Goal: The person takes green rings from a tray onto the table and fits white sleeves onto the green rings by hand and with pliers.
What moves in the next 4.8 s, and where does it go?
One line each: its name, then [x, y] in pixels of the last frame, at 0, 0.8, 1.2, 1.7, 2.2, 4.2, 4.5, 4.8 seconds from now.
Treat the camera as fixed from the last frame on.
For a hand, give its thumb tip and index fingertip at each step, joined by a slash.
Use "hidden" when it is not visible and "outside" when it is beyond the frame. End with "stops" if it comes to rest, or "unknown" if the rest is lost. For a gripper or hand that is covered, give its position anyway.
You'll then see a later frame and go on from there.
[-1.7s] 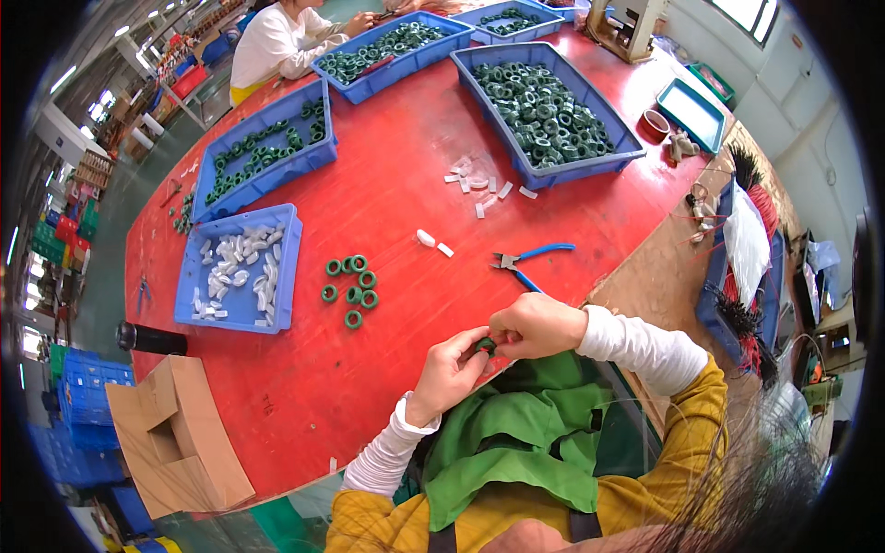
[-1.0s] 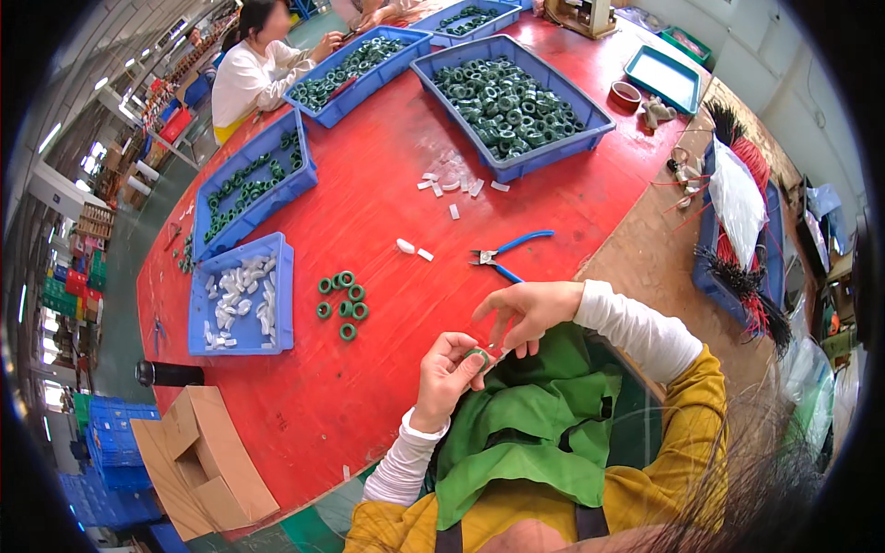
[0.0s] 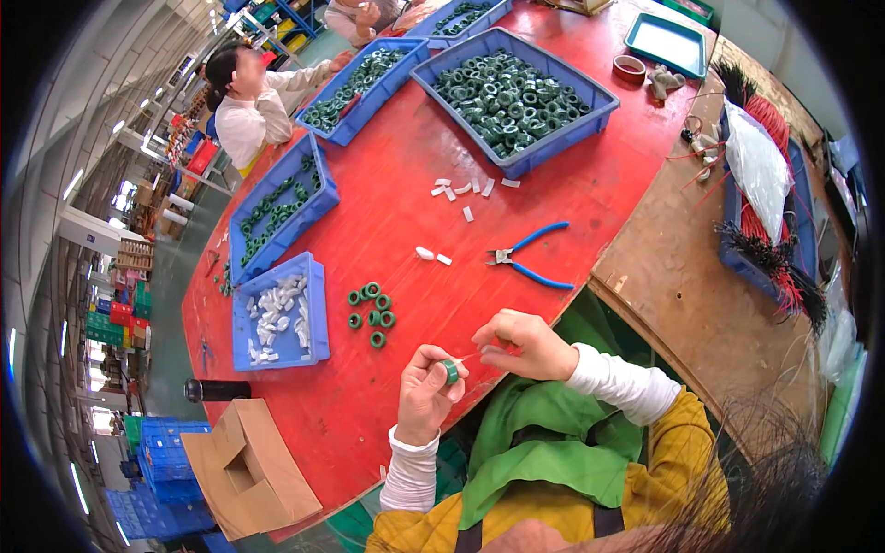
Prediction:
green ring: [449, 372] [464, 373] [466, 375] [467, 372] [462, 369] [482, 360] [479, 352] [481, 349]
white sleeve: [506, 346] [517, 333] [495, 346] [494, 352] [485, 354] [479, 369] [477, 363] [484, 360]
left hand: [436, 364]/[444, 355] [455, 364]/[462, 356] [455, 369]/[462, 360] [455, 370]/[464, 359] [448, 364]/[460, 353] [460, 359]/[473, 347] [463, 352]/[468, 338] [471, 353]/[474, 341]
right hand: [490, 358]/[484, 343] [512, 350]/[507, 333] [507, 351]/[502, 338] [501, 355]/[498, 345] [499, 358]/[494, 347] [497, 355]/[486, 345] [504, 357]/[496, 335] [498, 362]/[494, 351]

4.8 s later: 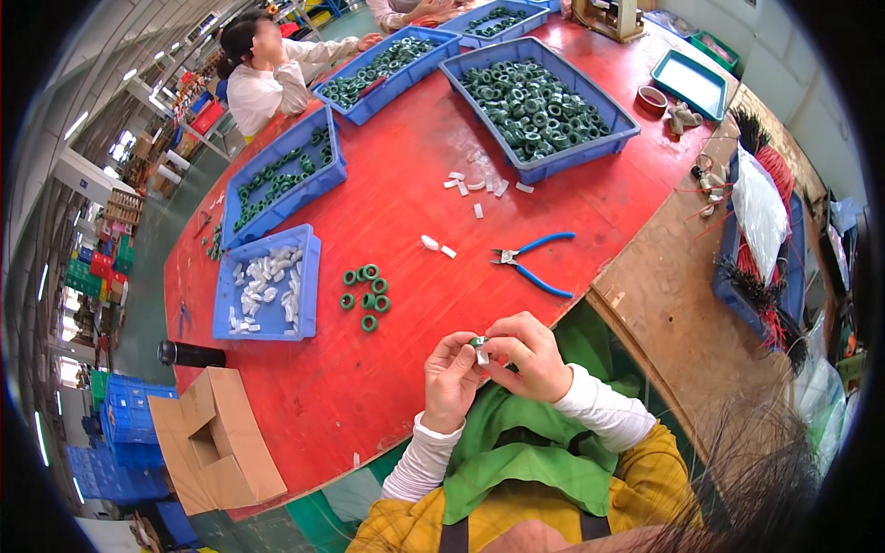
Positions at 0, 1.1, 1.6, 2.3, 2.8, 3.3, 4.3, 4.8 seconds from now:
green ring: [478, 344] [488, 346] [494, 357] [490, 346] [488, 338] [490, 345] [496, 354] [501, 365]
white sleeve: [481, 355] [497, 327] [494, 343] [493, 356] [498, 353] [504, 334] [508, 321] [505, 346]
left hand: [467, 348]/[472, 336] [477, 348]/[483, 337] [480, 357]/[489, 348] [481, 349]/[487, 337] [472, 343]/[479, 334] [479, 344]/[486, 336] [486, 353]/[495, 344] [484, 363]/[493, 353]
right hand: [494, 360]/[493, 348] [502, 328]/[508, 322] [501, 347]/[498, 339] [503, 361]/[502, 338] [500, 360]/[507, 356] [512, 345]/[518, 338] [515, 330]/[523, 323] [507, 346]/[506, 341]

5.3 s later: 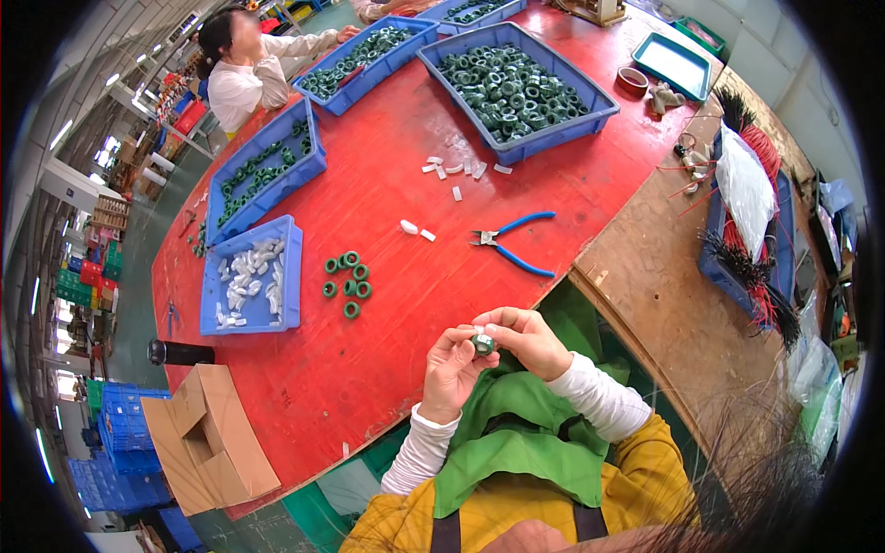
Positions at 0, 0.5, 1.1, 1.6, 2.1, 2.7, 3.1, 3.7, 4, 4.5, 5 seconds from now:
green ring: [484, 346] [479, 335] [474, 329] [472, 324] [476, 331] [482, 343] [480, 342] [478, 333] [478, 329] [478, 324] [482, 334]
white sleeve: [480, 332] [475, 347] [478, 344] [480, 346] [500, 305] [487, 320] [481, 330] [476, 345] [480, 344] [495, 342] [501, 307]
left hand: [466, 343]/[475, 335] [464, 340]/[473, 327] [463, 332]/[473, 317] [456, 324]/[459, 316] [465, 329]/[470, 320] [468, 342]/[477, 333] [466, 340]/[473, 329] [466, 333]/[475, 320] [469, 332]/[476, 317] [464, 325]/[468, 314] [473, 333]/[481, 325]
right hand: [490, 332]/[481, 323] [493, 340]/[485, 332] [485, 348]/[485, 327] [484, 353]/[489, 347] [497, 308]/[504, 300] [489, 329]/[492, 318] [495, 336]/[489, 326] [495, 341]/[495, 324] [490, 346]/[490, 332] [490, 347]/[501, 337] [499, 314]/[509, 302]

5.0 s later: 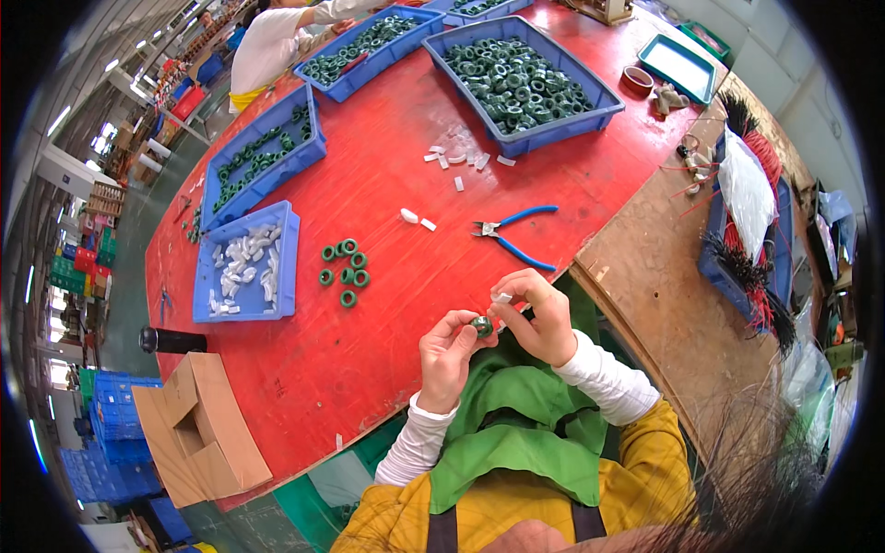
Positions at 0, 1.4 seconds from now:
white sleeve: [502, 299] [483, 340]
right hand: [500, 305]/[510, 294] [499, 329]/[504, 309]

